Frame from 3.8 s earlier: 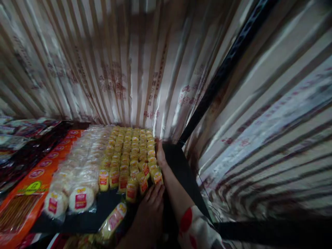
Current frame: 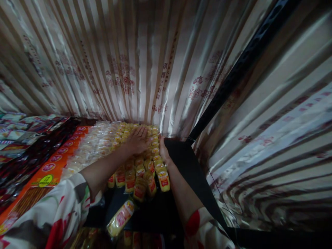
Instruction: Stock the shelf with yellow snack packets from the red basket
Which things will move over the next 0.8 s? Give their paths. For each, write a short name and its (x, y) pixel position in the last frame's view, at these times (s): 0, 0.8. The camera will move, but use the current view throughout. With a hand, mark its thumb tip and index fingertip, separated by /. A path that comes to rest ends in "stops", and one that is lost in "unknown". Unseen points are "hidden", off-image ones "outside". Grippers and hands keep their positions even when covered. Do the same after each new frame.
left hand: (152, 139)/(147, 130) (142, 139)/(136, 131)

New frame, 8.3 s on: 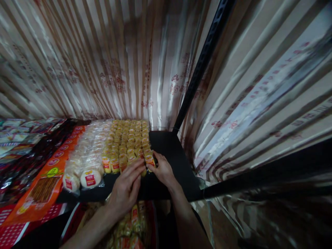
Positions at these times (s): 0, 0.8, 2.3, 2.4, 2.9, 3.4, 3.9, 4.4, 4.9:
yellow snack packet with red label: (132, 172) (132, 172) (131, 172) (131, 172) (130, 171) (129, 170) (130, 172) (104, 169) (105, 168)
left hand: (139, 177)/(147, 167) (147, 215)/(156, 204) (128, 189)/(133, 182) (127, 185)/(132, 178) (130, 174)/(126, 168) (131, 173)/(128, 170) (132, 173)/(126, 169) (109, 170)/(97, 167) (107, 170)/(99, 169)
right hand: (148, 165)/(151, 152) (149, 162)/(151, 151) (146, 164)/(149, 154) (147, 163)/(149, 154) (149, 163)/(152, 152) (149, 163)/(151, 153) (151, 161)/(154, 152) (161, 151)/(164, 147) (163, 151)/(164, 148)

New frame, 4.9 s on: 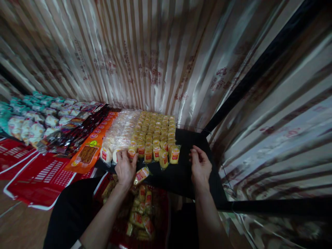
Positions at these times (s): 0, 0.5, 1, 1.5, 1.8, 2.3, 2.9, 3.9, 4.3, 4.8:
yellow snack packet with red label: (142, 175) (142, 175) (134, 177) (131, 177) (132, 179) (129, 167) (134, 158) (139, 154) stops
left hand: (135, 153)/(128, 150) (136, 151)/(128, 145) (133, 154)/(134, 155) (132, 170)/(134, 169) (134, 181)/(134, 180) (133, 171)/(136, 172) (133, 165)/(136, 162) (135, 165)/(140, 161) (136, 166)/(140, 159) (136, 165)/(140, 157)
right hand: (193, 149)/(193, 147) (192, 150)/(191, 146) (150, 170)/(148, 167) (139, 179)/(146, 166) (141, 179)/(148, 168) (140, 170)/(140, 155) (140, 168)/(142, 156) (141, 171)/(138, 157) (142, 169)/(141, 157) (147, 170)/(146, 155)

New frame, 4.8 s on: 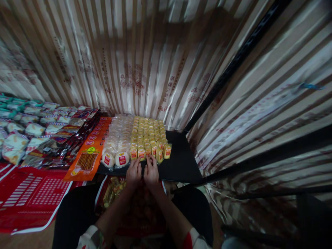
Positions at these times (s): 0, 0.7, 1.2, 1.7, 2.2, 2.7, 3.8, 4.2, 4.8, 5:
yellow snack packet with red label: (160, 156) (160, 156) (160, 156) (160, 156) (160, 156) (160, 155) (163, 164) stops
left hand: (139, 164)/(141, 157) (144, 159)/(142, 153) (143, 158)/(142, 152) (145, 154)/(141, 153) stops
right hand: (148, 167)/(147, 155) (149, 166)/(146, 154) (148, 164)/(146, 153) (150, 165)/(149, 154) (154, 166)/(151, 158) (160, 159)/(163, 152) (163, 170)/(160, 160) (160, 162)/(155, 159) (157, 159)/(151, 149) (156, 159)/(151, 149)

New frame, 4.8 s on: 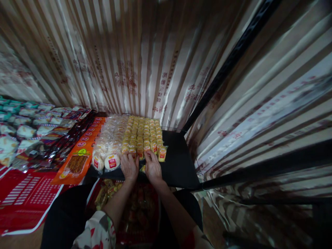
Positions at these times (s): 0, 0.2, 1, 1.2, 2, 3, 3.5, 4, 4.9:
right hand: (148, 162)/(143, 151) (148, 161)/(143, 151) (146, 159)/(144, 148) (146, 159)/(144, 147) (136, 159)/(132, 152) (140, 163)/(130, 152) (139, 162)/(130, 152) (141, 162)/(131, 150) (147, 161)/(142, 150)

